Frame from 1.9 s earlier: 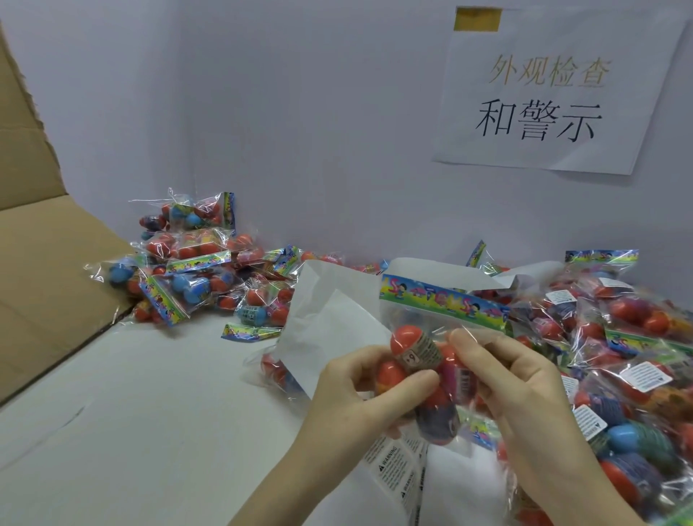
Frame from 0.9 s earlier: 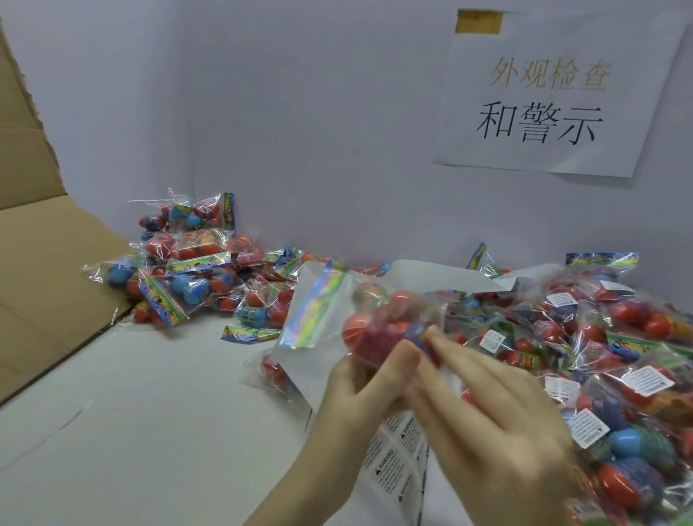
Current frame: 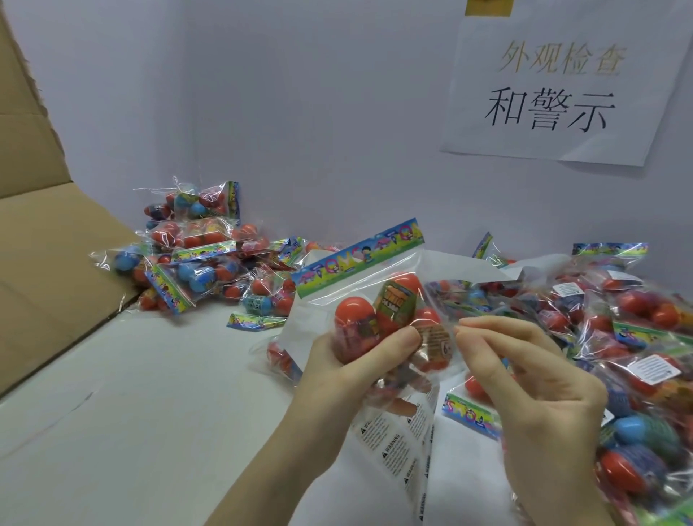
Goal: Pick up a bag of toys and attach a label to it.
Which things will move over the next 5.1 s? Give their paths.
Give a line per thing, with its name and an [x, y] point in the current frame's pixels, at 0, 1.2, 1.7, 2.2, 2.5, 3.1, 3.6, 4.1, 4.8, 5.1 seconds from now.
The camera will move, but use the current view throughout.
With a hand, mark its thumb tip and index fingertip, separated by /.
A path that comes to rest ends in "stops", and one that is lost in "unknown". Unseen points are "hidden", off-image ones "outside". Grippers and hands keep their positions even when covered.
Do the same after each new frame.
bag of red toy eggs: [379, 314] [306, 305] [339, 315] [331, 310] [337, 316] [324, 305] [364, 315] [374, 316] [378, 315] [388, 316]
sheet of warning labels: [368, 385] [365, 383] [394, 381] [394, 389] [394, 391] [368, 375] stops
white warning label: hidden hidden hidden [407, 380] [404, 379] [492, 310] [516, 310] [435, 367] [433, 362] [434, 374]
left hand: [430, 344]/[438, 337] [339, 313]/[354, 314] [360, 329]/[380, 313] [351, 317]/[372, 303] [361, 322]/[378, 306] [357, 336]/[363, 316] [412, 350]/[402, 320] [407, 348]/[408, 333] [413, 347]/[413, 334] [413, 360]/[418, 341]
right hand: [457, 344]/[457, 327] [383, 374]/[405, 329] [418, 345]/[422, 329] [390, 382]/[380, 362] [391, 371]/[391, 368] [405, 362]/[498, 316] [455, 331]/[506, 298] [438, 361]/[440, 362] [411, 373]/[435, 303] [457, 395]/[414, 349]

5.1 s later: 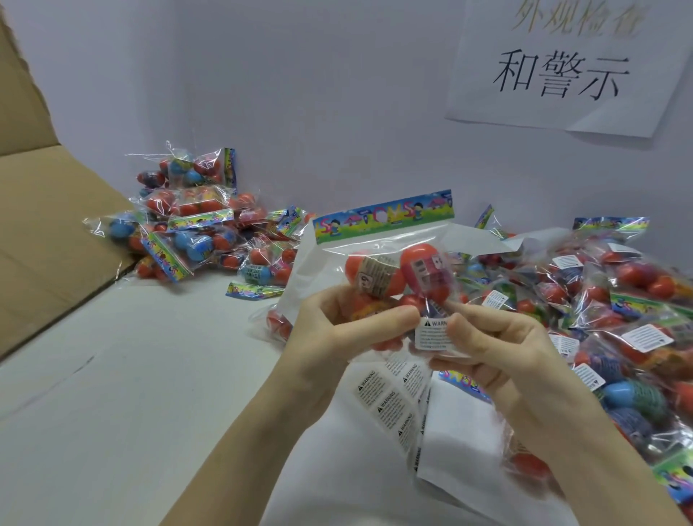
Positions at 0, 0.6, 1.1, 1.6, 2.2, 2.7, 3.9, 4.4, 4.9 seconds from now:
bag of red toy eggs: [392, 278] [607, 221] [634, 298] stops
bag of red and blue toy eggs: [262, 269] [262, 269] [265, 265] [251, 207] [438, 295] [419, 307] [424, 311] [417, 258] [405, 279]
white warning label: [436, 334] [592, 226] [610, 266] stops
left hand: [415, 322]/[420, 304] [316, 219]/[334, 246] [286, 269]/[251, 249] [279, 219]/[246, 203] [376, 270]/[364, 237] [414, 281]/[427, 296] [437, 326]/[427, 305] [421, 269]/[440, 269] [440, 336]/[435, 274]
right hand: [460, 351]/[416, 312] [598, 248]/[526, 241] [435, 324]/[464, 283] [442, 305]/[447, 300] [455, 323]/[433, 287] [416, 336]/[417, 290] [421, 339]/[406, 324] [391, 345]/[427, 271] [404, 354]/[395, 319]

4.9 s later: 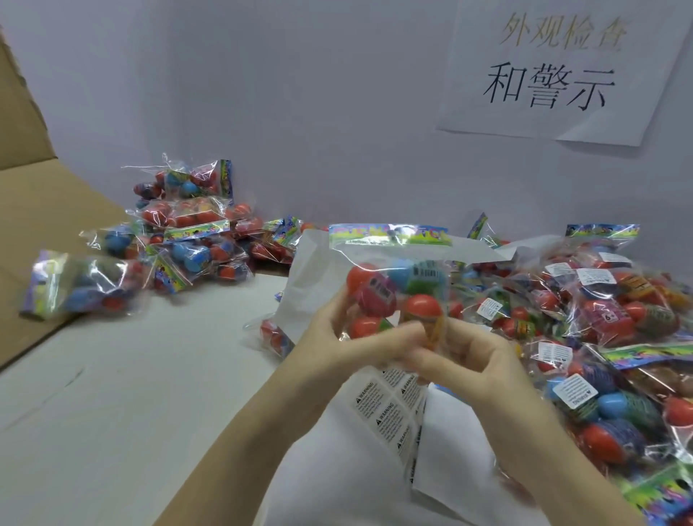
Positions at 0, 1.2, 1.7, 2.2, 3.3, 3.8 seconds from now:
bag of red and blue toy eggs: [394, 293] [383, 288] [380, 282] [374, 276] [371, 299] [370, 296]
left hand: [431, 347]/[426, 285] [413, 316]/[404, 285] [405, 315]/[409, 294] [414, 303]/[405, 287] [404, 311]/[414, 289] [404, 307]/[408, 282]
right hand: [396, 366]/[388, 331] [444, 327]/[434, 312] [461, 309]/[451, 307] [401, 333]/[427, 276] [417, 318]/[424, 304] [444, 304]/[439, 307]

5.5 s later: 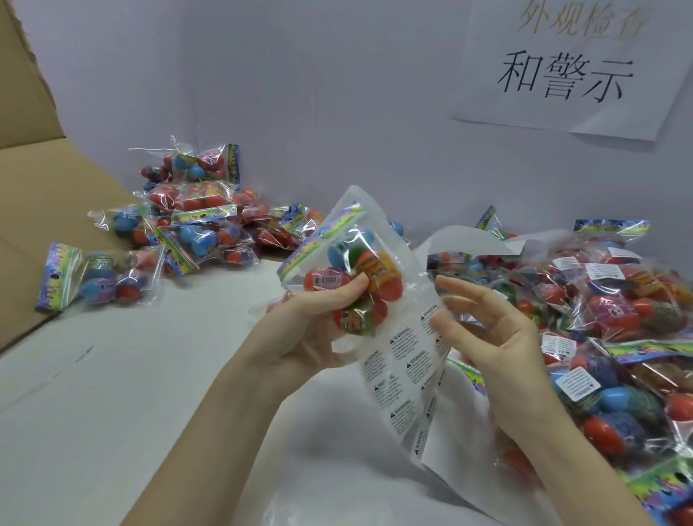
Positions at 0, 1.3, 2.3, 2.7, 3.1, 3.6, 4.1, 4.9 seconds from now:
bag of red and blue toy eggs: [349, 277] [326, 284] [352, 272] [342, 286] [409, 313] [405, 298] [378, 281] [384, 277]
sheet of warning labels: [395, 331] [379, 328] [389, 362] [389, 365] [368, 328] stops
white warning label: [433, 320] [420, 335] [423, 340] [461, 295] [479, 279] [510, 265] [441, 316] [433, 313]
left hand: [383, 286]/[382, 288] [358, 281]/[361, 272] [387, 295]/[394, 276] [387, 312]/[379, 286] [426, 346]/[445, 309] [444, 333]/[436, 304] [402, 305]/[421, 283] [423, 318]/[420, 298]
right hand: [432, 319]/[431, 287] [419, 331]/[421, 329] [420, 336]/[423, 338] [440, 314]/[467, 308] [441, 327]/[487, 273] [456, 308]/[523, 263] [437, 322]/[444, 310] [407, 307]/[426, 260]

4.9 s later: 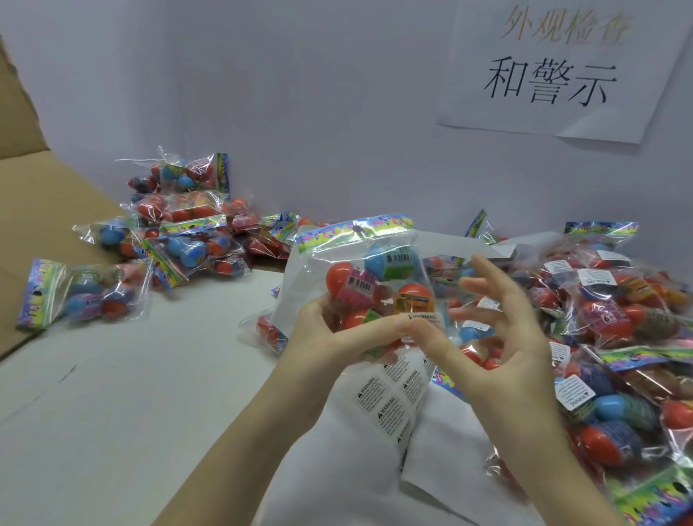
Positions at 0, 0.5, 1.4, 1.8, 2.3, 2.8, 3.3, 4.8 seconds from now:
bag of red and blue toy eggs: [374, 287] [387, 303] hidden hidden hidden hidden hidden hidden
bag of blue and red toy eggs: [87, 293] [87, 293] [95, 297] [165, 260] [468, 277] [412, 300] [427, 335] [390, 281]
white warning label: [424, 323] [424, 348] hidden hidden hidden hidden hidden hidden
left hand: [414, 330]/[410, 309] [430, 352]/[425, 318] [146, 304]/[111, 291] [156, 252]/[153, 257] [439, 316]/[446, 265] [442, 317]/[420, 302] [422, 318]/[422, 327] [422, 306]/[412, 298]
right hand: [398, 318]/[416, 269] [409, 347]/[394, 320] [435, 329]/[451, 283] [432, 321]/[440, 289] [467, 293]/[454, 296] [438, 318]/[418, 293] [441, 324]/[427, 321] [417, 325]/[437, 273]

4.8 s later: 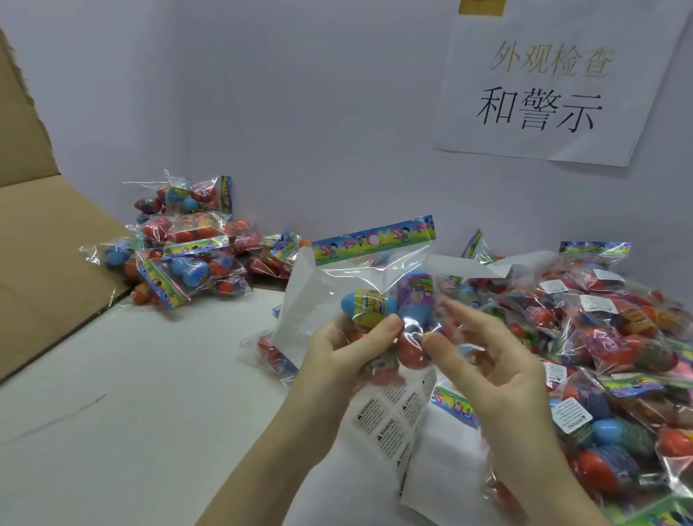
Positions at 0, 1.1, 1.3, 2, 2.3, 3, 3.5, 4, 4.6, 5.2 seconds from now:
bag of blue and red toy eggs: [384, 309] [375, 303] [374, 307] [375, 304] [437, 276] [391, 303] [319, 287] [352, 301] [352, 306] [349, 293]
sheet of warning labels: [360, 363] [360, 363] [360, 363] [360, 363] [360, 363] [360, 363] [370, 376] [403, 359] [400, 381] [390, 375]
left hand: [418, 329]/[409, 320] [428, 357]/[398, 313] [420, 350]/[398, 313] [420, 354]/[397, 312] [383, 312]/[364, 285] [413, 337]/[414, 315] [335, 313]/[346, 300] [379, 315]/[383, 302] [370, 316]/[388, 308] [386, 321]/[391, 293]
right hand: [413, 348]/[432, 297] [437, 335]/[436, 341] [447, 338]/[441, 340] [424, 346]/[405, 324] [457, 320]/[467, 296] [447, 339]/[425, 317] [398, 354]/[407, 321] [420, 338]/[417, 333] [404, 365]/[391, 342] [397, 375]/[392, 353]

